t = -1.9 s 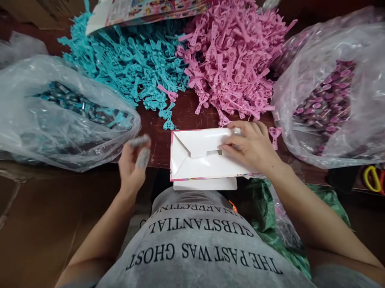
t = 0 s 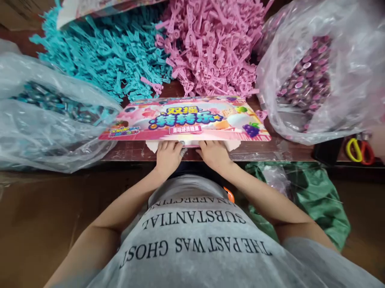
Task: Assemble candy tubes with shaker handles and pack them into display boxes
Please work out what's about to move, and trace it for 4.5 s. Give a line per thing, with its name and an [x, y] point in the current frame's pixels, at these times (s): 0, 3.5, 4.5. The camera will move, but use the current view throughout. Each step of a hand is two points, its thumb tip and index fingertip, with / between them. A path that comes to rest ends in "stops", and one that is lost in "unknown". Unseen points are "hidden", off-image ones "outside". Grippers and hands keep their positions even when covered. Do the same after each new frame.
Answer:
printed candy display box: [189, 130] [194, 117] [194, 117]
flat pink and white cardboard sheets: hidden outside [274, 153]
left hand: [180, 150]/[182, 145] [352, 109]/outside [248, 152]/[251, 151]
right hand: [199, 149]/[201, 143] outside [298, 170]/[285, 162]

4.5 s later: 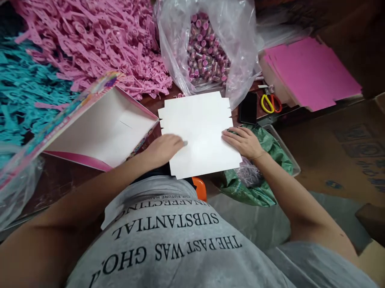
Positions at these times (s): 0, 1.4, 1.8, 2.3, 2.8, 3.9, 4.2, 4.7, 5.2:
printed candy display box: [96, 128] [96, 128] [96, 128] [85, 135] hidden [55, 130] stops
flat pink and white cardboard sheets: [199, 134] [201, 114] outside [312, 50] [310, 67] [256, 89] [256, 89] [256, 89] hidden
folded pink cardboard insert: hidden hidden hidden hidden hidden [146, 136] [119, 187] [98, 209] [9, 164]
right hand: [229, 140]/[220, 137] [232, 127]/[237, 122] [230, 137]/[222, 123] unknown

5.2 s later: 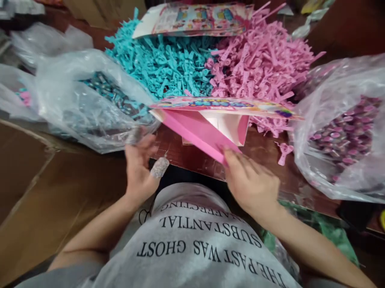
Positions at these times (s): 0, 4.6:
folded pink cardboard insert: [196, 134] [222, 163]
left hand: [167, 152]/[149, 128] [218, 154]/[218, 152]

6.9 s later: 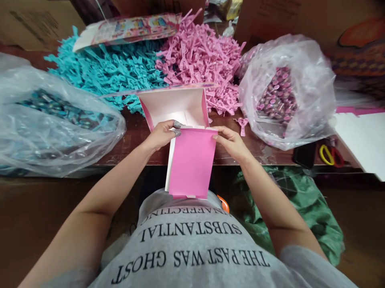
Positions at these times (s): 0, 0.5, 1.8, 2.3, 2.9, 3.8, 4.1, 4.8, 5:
folded pink cardboard insert: [191, 162] [197, 153] [204, 151] [204, 151] [204, 149] [200, 147] [198, 148] [195, 150] [194, 149]
left hand: [182, 133]/[182, 129] [200, 139]/[201, 138] [202, 130]/[201, 130] [203, 132]/[204, 132] [201, 132]/[199, 133] [195, 136]/[190, 137] [193, 139]/[187, 140] [190, 139]/[181, 136] [189, 140]/[178, 137]
right hand: [213, 136]/[210, 130] [206, 121]/[204, 119] [202, 126]/[203, 128] [207, 126]/[207, 133] [202, 126]/[204, 131] [202, 132]/[201, 136] [200, 133]/[201, 138] [196, 135]/[200, 138] [194, 134]/[200, 137]

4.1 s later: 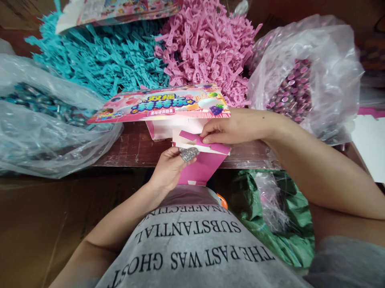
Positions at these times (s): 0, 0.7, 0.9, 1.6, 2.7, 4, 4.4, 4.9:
printed candy display box: [174, 116] [174, 116] [174, 116] [174, 116] [174, 116] [187, 122] [185, 120] [188, 119]
folded pink cardboard insert: [201, 158] [197, 160] [196, 159] [196, 163] [167, 135] [190, 137] [182, 133] [189, 132]
left hand: [196, 150]/[189, 149] [193, 151]/[182, 144] [191, 152]/[180, 146] [186, 156]/[179, 151] unknown
right hand: [204, 142]/[204, 145] [199, 143]/[203, 146] [197, 141]/[203, 144] [194, 146]/[199, 144] [195, 119]/[198, 98] [208, 111]/[207, 96] [202, 114]/[202, 104] [202, 124]/[207, 110]

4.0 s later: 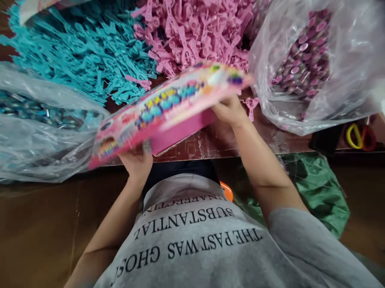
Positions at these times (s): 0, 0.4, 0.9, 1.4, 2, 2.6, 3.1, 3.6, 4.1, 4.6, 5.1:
printed candy display box: [177, 112] [174, 110] [177, 108] [176, 88] [184, 106] [176, 97] stops
folded pink cardboard insert: [183, 128] [173, 125] [181, 123] [179, 120] [187, 117] [186, 122] [183, 120] [184, 121] [181, 126] [183, 133] [181, 134]
right hand: [199, 96]/[197, 78] [192, 100]/[193, 89] [195, 113]/[200, 95] [180, 113]/[184, 97] [146, 125]/[153, 105] [184, 98]/[189, 93] [186, 101]/[196, 94] [201, 89]/[201, 92] [192, 103]/[197, 96] [188, 103]/[199, 111] [191, 113]/[196, 106]

